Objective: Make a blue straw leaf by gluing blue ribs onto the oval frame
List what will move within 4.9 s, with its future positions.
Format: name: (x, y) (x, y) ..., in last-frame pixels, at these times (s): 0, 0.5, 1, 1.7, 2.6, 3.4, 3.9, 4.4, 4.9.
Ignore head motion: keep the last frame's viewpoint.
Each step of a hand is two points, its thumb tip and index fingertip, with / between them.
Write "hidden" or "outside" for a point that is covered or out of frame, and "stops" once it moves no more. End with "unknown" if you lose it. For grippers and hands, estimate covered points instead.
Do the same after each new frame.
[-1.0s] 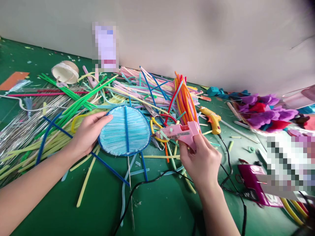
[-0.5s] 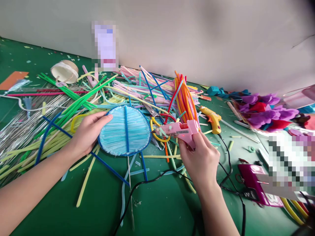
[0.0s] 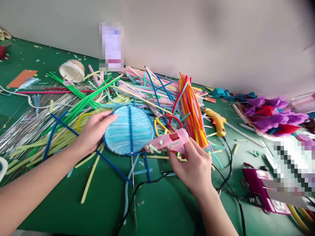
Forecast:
blue oval straw leaf: (129, 130) (130, 130) (130, 130) (129, 130) (129, 130) (53, 72) (36, 78) (71, 78) (106, 77)
pink hot glue gun: (171, 142) (165, 143) (166, 143) (178, 140) (187, 137) (202, 142) (186, 146) (200, 150) (200, 150)
left hand: (120, 114)/(119, 113) (121, 115)/(121, 113) (121, 115)/(121, 113) (121, 115)/(121, 113) (120, 114)/(120, 113) (21, 62)/(17, 58) (10, 49)/(35, 57) unknown
right hand: (174, 147)/(182, 157) (170, 148)/(174, 155) (174, 149)/(177, 157) (183, 149)/(188, 156) (187, 144)/(197, 155) (192, 146)/(202, 152) (181, 146)/(189, 147) (131, 102)/(136, 100) outside/(184, 4)

